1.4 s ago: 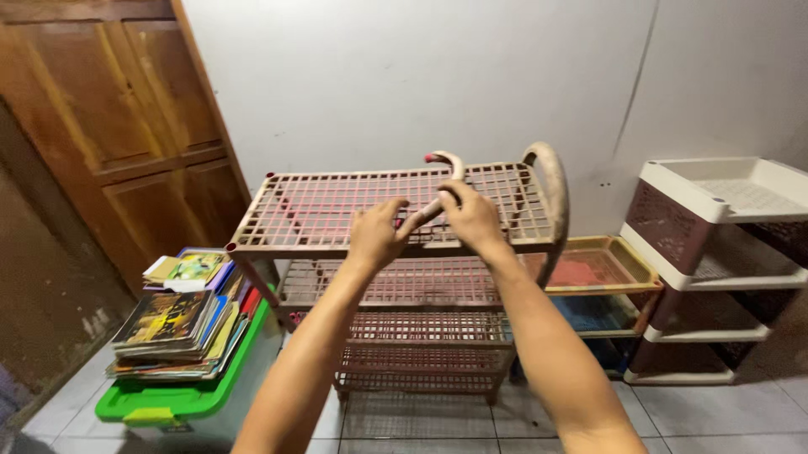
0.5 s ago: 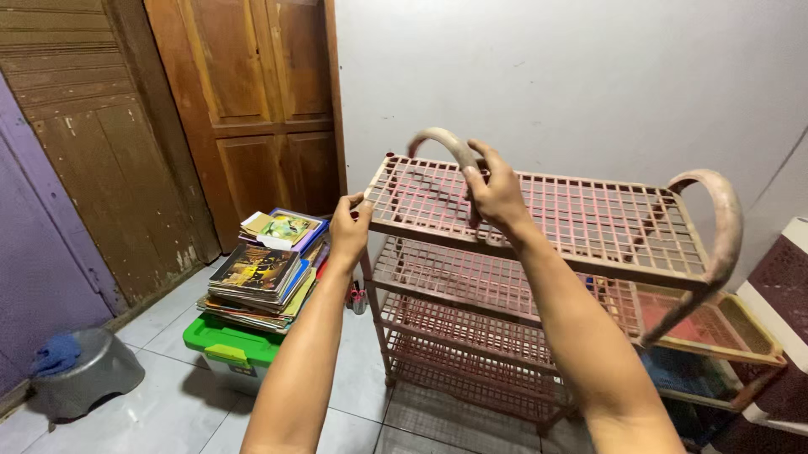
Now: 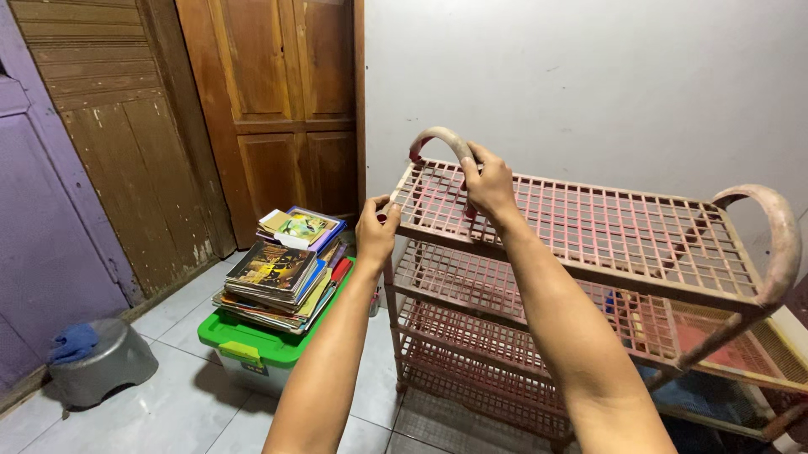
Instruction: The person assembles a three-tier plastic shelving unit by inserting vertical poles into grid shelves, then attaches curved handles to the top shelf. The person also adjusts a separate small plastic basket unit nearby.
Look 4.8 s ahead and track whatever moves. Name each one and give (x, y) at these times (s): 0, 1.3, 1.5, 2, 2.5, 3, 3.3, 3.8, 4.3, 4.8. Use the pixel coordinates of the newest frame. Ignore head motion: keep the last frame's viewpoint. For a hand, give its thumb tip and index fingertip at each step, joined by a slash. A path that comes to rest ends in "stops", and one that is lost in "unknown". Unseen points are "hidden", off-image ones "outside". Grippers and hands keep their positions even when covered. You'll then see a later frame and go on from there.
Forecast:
pink plastic grid shelving unit: (511, 303) (525, 303) (533, 300) (528, 298) (532, 297) (521, 297) (530, 300) (524, 299) (520, 310) (520, 310)
curved plastic shelf handle: (452, 141) (415, 151) (403, 148) (396, 150) (393, 148) (395, 150) (398, 151) (392, 153) (384, 159) (398, 159)
left hand: (396, 206)/(386, 199) (385, 207)/(388, 204) (367, 204)/(386, 200) (363, 207)/(381, 202) (367, 210)/(377, 203) (367, 211)/(376, 205) (371, 208)/(377, 201) (377, 209)/(384, 212) (364, 195)/(366, 201) (389, 164)/(388, 146)
right hand: (465, 157)/(469, 140) (404, 164)/(420, 154) (393, 160)/(396, 159) (381, 166)/(395, 157) (378, 172)/(395, 160) (377, 196)/(389, 196) (376, 199)/(393, 195) (417, 163)/(413, 174) (412, 162)/(409, 143) (415, 164)/(408, 147)

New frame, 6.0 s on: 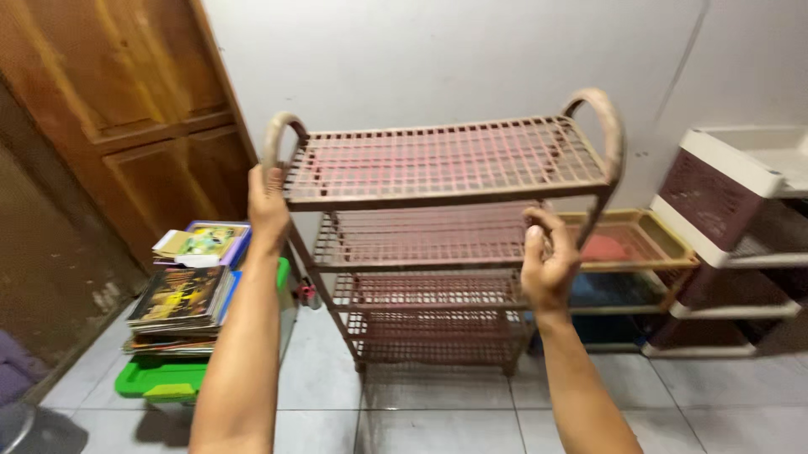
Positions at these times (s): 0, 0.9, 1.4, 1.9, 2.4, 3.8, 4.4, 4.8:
pink plastic grid shelving unit: (432, 246) (430, 227) (426, 232) (428, 229) (426, 230) (413, 232) stops
curved plastic shelf handle: (278, 126) (285, 114) (285, 128) (284, 136) (281, 131) (302, 114) (303, 113) (295, 109)
left hand: (276, 167)/(280, 168) (322, 232)/(318, 227) (324, 221)/(322, 219) (324, 220)/(319, 217) (345, 266)/(335, 262) (471, 300)/(465, 282) (457, 295)/(464, 284) (454, 297)/(463, 285)
right hand: (535, 227)/(535, 210) (534, 285)/(542, 278) (527, 282)/(540, 289) (526, 279)/(537, 283) (527, 278)/(538, 281) (522, 280)/(535, 279) (520, 282)/(532, 284) (520, 284)/(530, 289)

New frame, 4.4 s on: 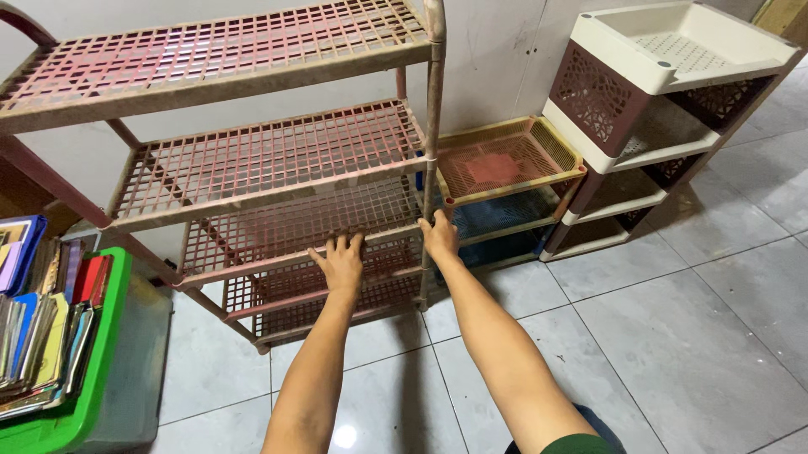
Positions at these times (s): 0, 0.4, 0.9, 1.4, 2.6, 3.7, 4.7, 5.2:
curved plastic shelf handle: (15, 18) outside outside outside outside outside outside outside
left hand: (352, 249)/(357, 235) (348, 252)/(357, 236) (348, 255)/(358, 236) (347, 262)/(357, 235) (200, 270)/(163, 261) (215, 275)/(186, 275) (199, 213)/(200, 210) (200, 244)/(195, 237)
right hand: (420, 221)/(433, 220) (419, 223)/(432, 225) (421, 226)/(431, 226) (418, 225)/(432, 221) (423, 225)/(440, 222) (401, 227)/(438, 228) (334, 181)/(347, 190) (337, 188)/(339, 196)

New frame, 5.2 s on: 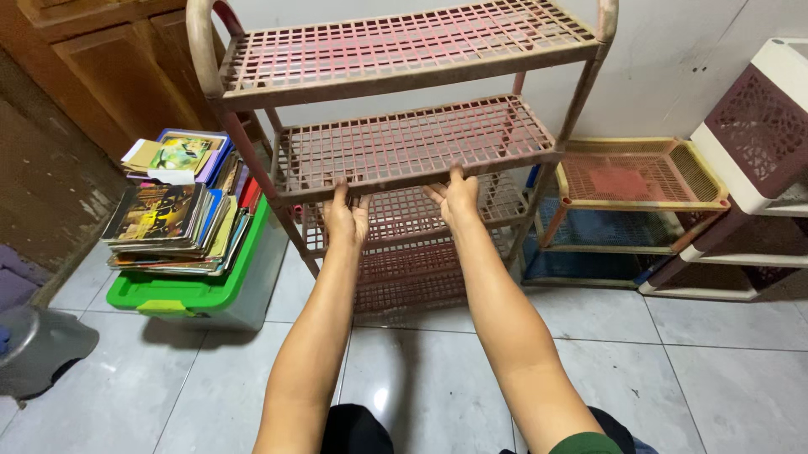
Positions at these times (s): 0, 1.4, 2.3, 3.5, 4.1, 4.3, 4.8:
pink plastic grid shelving unit: (407, 158) (354, 198) (275, 239) (280, 236) (265, 244) (241, 247) (142, 295)
curved plastic shelf handle: (199, 19) (55, 122) outside outside outside outside outside
left hand: (340, 182)/(335, 177) (277, 248)/(274, 252) (190, 324)/(197, 320) (132, 372)/(118, 359) (101, 395)/(80, 379) (69, 404)/(62, 399) outside
right hand: (458, 161)/(455, 170) (386, 193)/(387, 204) (310, 232)/(312, 235) (354, 260)/(368, 261) (343, 276)/(348, 272) (328, 279)/(333, 276) (259, 317)/(264, 308)

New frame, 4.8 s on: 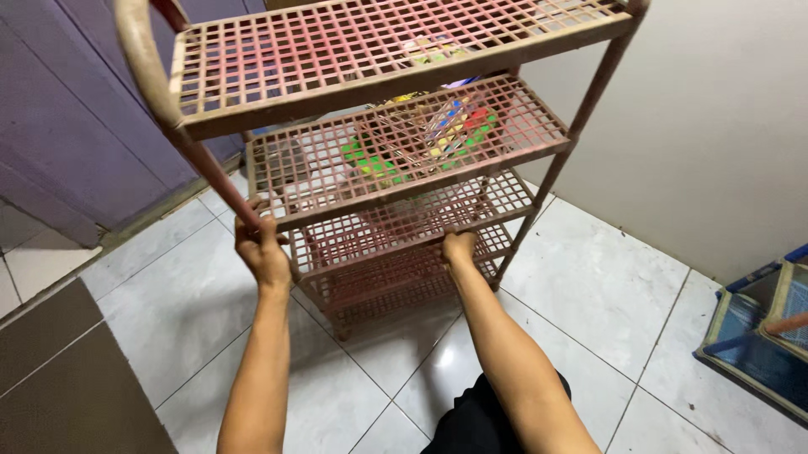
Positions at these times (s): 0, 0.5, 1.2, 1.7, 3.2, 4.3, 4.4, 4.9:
pink plastic grid shelving unit: (404, 164) (332, 181) (277, 192) (262, 186) (248, 182) (242, 182) stops
curved plastic shelf handle: (134, 28) outside outside outside outside stops
left hand: (271, 215)/(260, 202) (192, 256)/(178, 241) (140, 284)/(126, 270) (146, 276)/(128, 262) (198, 246)/(175, 233) (224, 203)/(191, 191) (223, 199)/(191, 188) (230, 199)/(202, 184)
right hand: (448, 230)/(452, 226) (393, 231)/(406, 227) (354, 238)/(370, 233) (344, 223)/(363, 224) (347, 145)/(353, 139) (337, 148)/(333, 127) (336, 147)/(335, 127) (331, 142)/(334, 126)

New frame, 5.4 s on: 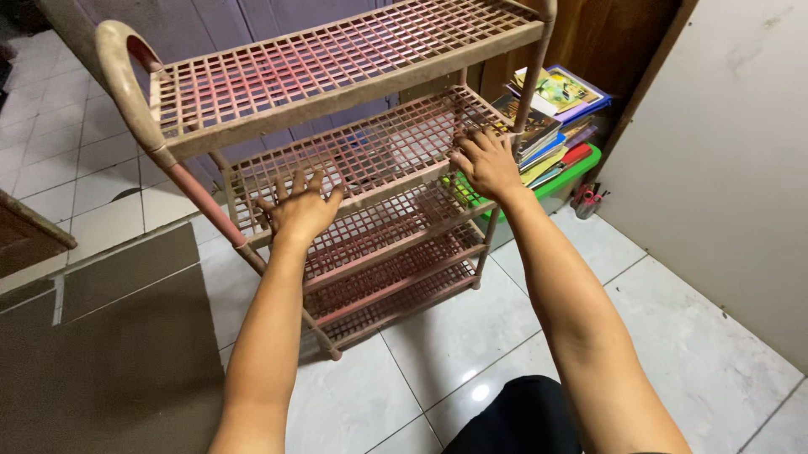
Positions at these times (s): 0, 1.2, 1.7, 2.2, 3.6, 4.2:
pink plastic grid shelving unit: (366, 177) (445, 251) stops
left hand: (341, 190)/(319, 170) (697, 301)/(685, 299) outside outside outside outside
right hand: (454, 158)/(457, 140) outside outside outside outside (751, 441)/(753, 432)

